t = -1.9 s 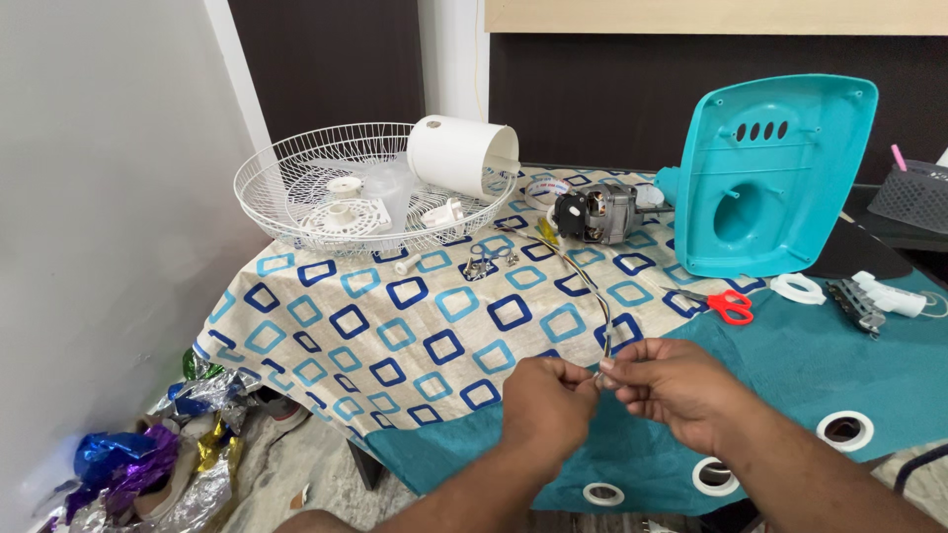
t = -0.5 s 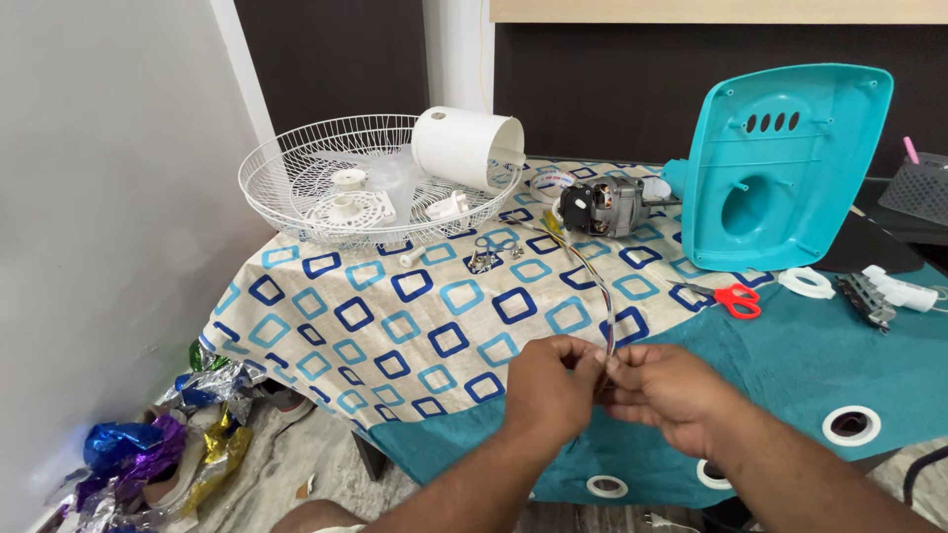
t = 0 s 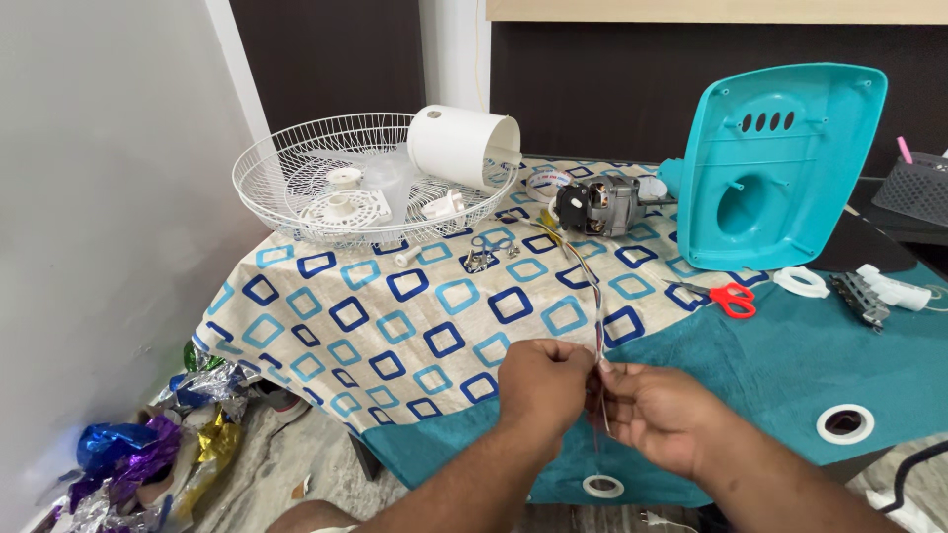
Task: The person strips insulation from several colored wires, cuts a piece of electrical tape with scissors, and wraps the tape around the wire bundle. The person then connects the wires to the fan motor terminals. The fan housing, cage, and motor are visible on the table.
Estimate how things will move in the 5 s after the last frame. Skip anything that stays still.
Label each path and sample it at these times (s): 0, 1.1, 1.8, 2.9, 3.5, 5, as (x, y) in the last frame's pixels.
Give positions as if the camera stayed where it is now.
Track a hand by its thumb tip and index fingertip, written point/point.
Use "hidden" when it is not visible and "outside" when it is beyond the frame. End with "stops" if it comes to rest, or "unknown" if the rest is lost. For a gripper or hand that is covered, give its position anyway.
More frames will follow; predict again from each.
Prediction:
left hand: (585, 352)/(591, 363) (590, 367)/(598, 378) (599, 366)/(595, 372) (595, 357)/(603, 373) (597, 358)/(603, 368) (591, 366)/(598, 376)
right hand: (605, 365)/(593, 370) (614, 369)/(602, 372) stops

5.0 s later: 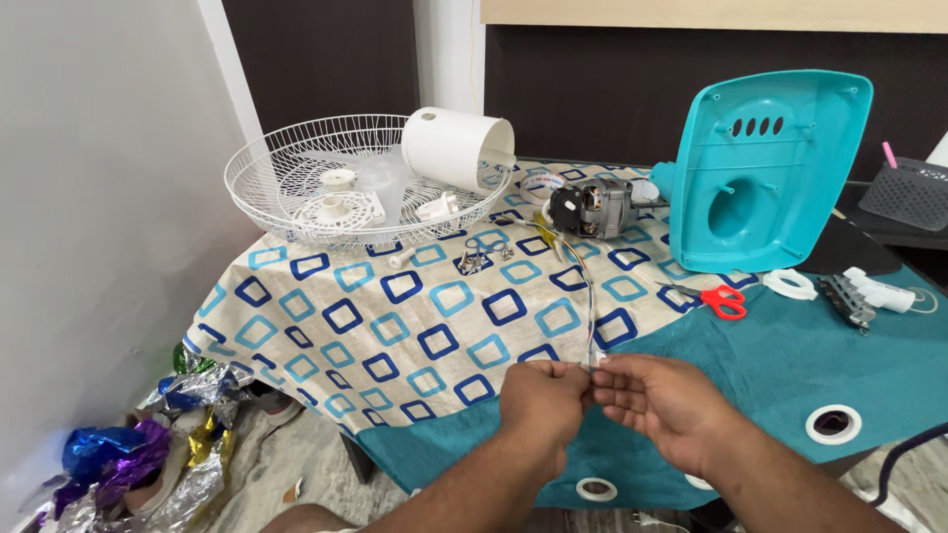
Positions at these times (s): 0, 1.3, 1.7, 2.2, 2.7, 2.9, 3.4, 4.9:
bundle of colored wires: (590, 338) (593, 330) (593, 332) (599, 336) (598, 332) (598, 334) (605, 334) (616, 332)
left hand: (585, 370)/(592, 380) (598, 360)/(592, 368) (584, 339)/(591, 358) (589, 342)/(589, 356) (590, 350)/(590, 371) (583, 354)/(579, 364) (592, 361)/(583, 362) (607, 356)/(599, 375)
right hand: (611, 360)/(600, 370) (593, 340)/(582, 358) (609, 330)/(591, 342) (606, 335)/(586, 331) (600, 348)/(597, 361) (598, 348)/(597, 360) (598, 346)/(594, 361) (612, 347)/(608, 358)

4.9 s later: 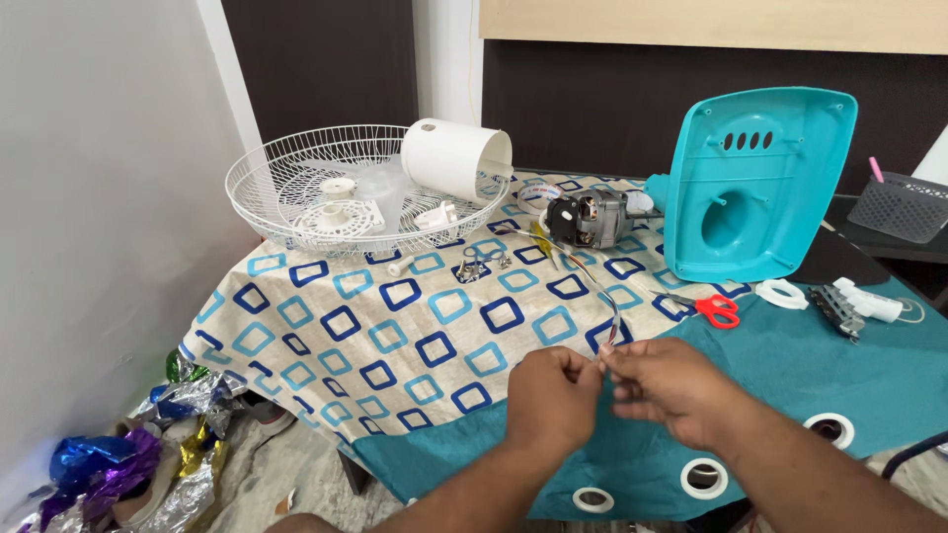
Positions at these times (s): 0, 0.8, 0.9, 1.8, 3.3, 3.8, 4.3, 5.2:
bundle of colored wires: (610, 339) (587, 384) (586, 386) (612, 376) (655, 410) (648, 396) (634, 373) (604, 324)
left hand: (601, 362)/(593, 381) (580, 343)/(590, 366) (580, 349)/(590, 369) (581, 313)/(592, 328) (578, 310)/(584, 324) (579, 316)/(579, 318) (581, 304)/(586, 315) (581, 308)/(579, 321)
right hand: (606, 354)/(602, 364) (591, 411)/(587, 431) (593, 411)/(589, 437) (605, 325)/(595, 338) (594, 318)/(592, 319) stops

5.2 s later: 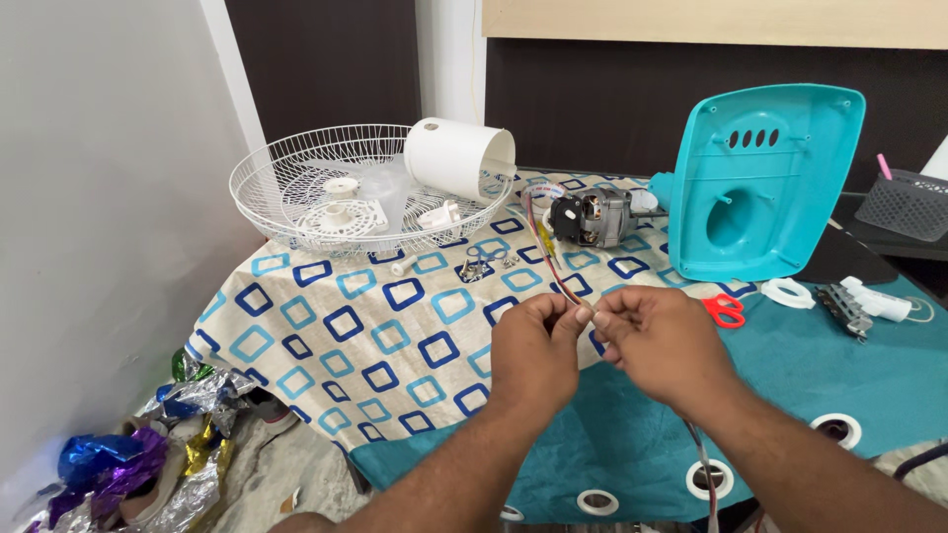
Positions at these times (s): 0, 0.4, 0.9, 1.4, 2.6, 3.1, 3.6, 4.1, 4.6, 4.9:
bundle of colored wires: (607, 326) (646, 368) (640, 368) (635, 371) (643, 377) (646, 375) (654, 387) stops
left hand: (584, 309)/(582, 322) (587, 312)/(585, 317) (596, 307)/(608, 319) (595, 312)/(603, 323) (601, 316)/(611, 330) (592, 314)/(610, 333) (605, 320)/(605, 345) (600, 321)/(608, 339) (591, 320)/(606, 339) (584, 320)/(605, 331)
right hand: (598, 319)/(592, 324) (603, 322)/(595, 332) (610, 327)/(603, 340) (607, 322)/(600, 342) (616, 324)/(615, 349) (616, 332)/(609, 351) (608, 342)/(602, 346) (613, 343)/(604, 358) (616, 343)/(609, 361) (622, 338)/(609, 355)

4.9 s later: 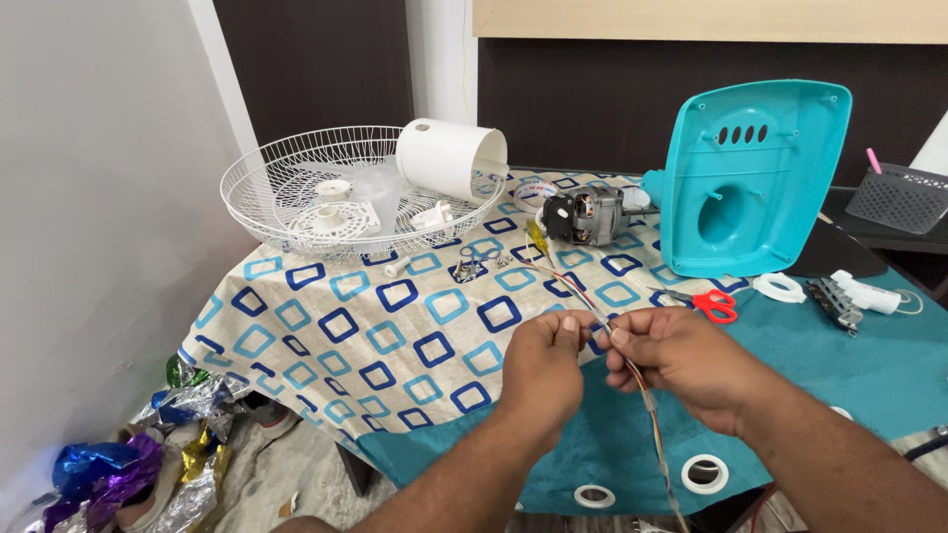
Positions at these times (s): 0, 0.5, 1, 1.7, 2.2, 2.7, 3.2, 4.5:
bundle of colored wires: (640, 381) (635, 381) (638, 379) (611, 365) (606, 363) (611, 350) (611, 342) (620, 338)
left hand: (576, 317)/(597, 327) (589, 313)/(607, 329) (583, 307)/(607, 332) (579, 304)/(586, 339) (556, 288)/(574, 308) (546, 284)/(559, 313) (548, 288)/(557, 320) (554, 292)/(574, 301)
right hand: (614, 334)/(602, 351) (609, 339)/(597, 358) (606, 335)/(602, 358) (608, 328)/(595, 362) (612, 357)/(600, 384) (620, 325)/(597, 356) (612, 344)/(614, 365) (626, 342)/(625, 364)

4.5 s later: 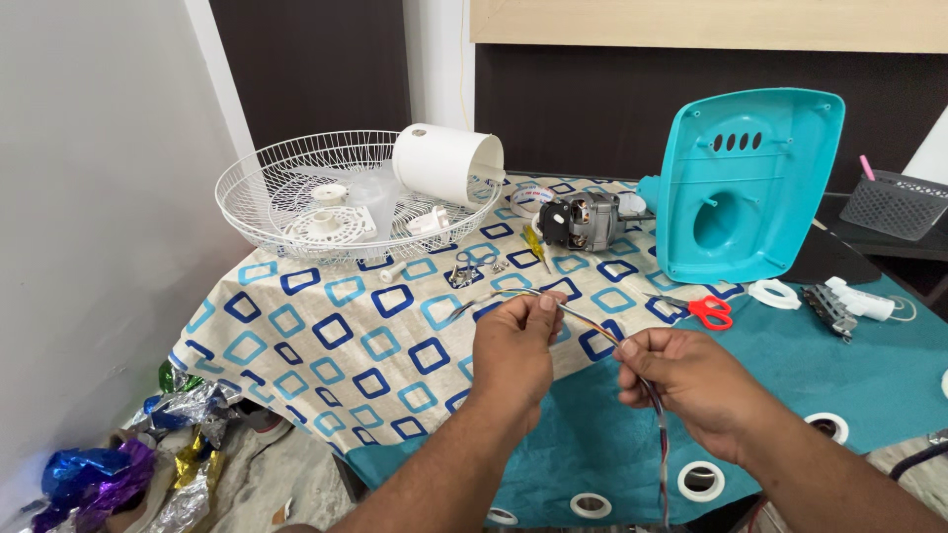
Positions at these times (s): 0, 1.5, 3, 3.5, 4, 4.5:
bundle of colored wires: (618, 342) (644, 340) (668, 313) (676, 312) (686, 297) (628, 337)
left hand: (551, 296)/(571, 305) (641, 383)/(637, 401) (617, 393)/(618, 410) (580, 434)/(572, 448) (586, 427)/(563, 416) (584, 261)/(599, 287)
right hand: (623, 346)/(622, 368) (661, 306)/(638, 315) (683, 286)/(647, 306) (697, 283)/(663, 294) (686, 291)/(657, 293) (628, 351)/(607, 363)

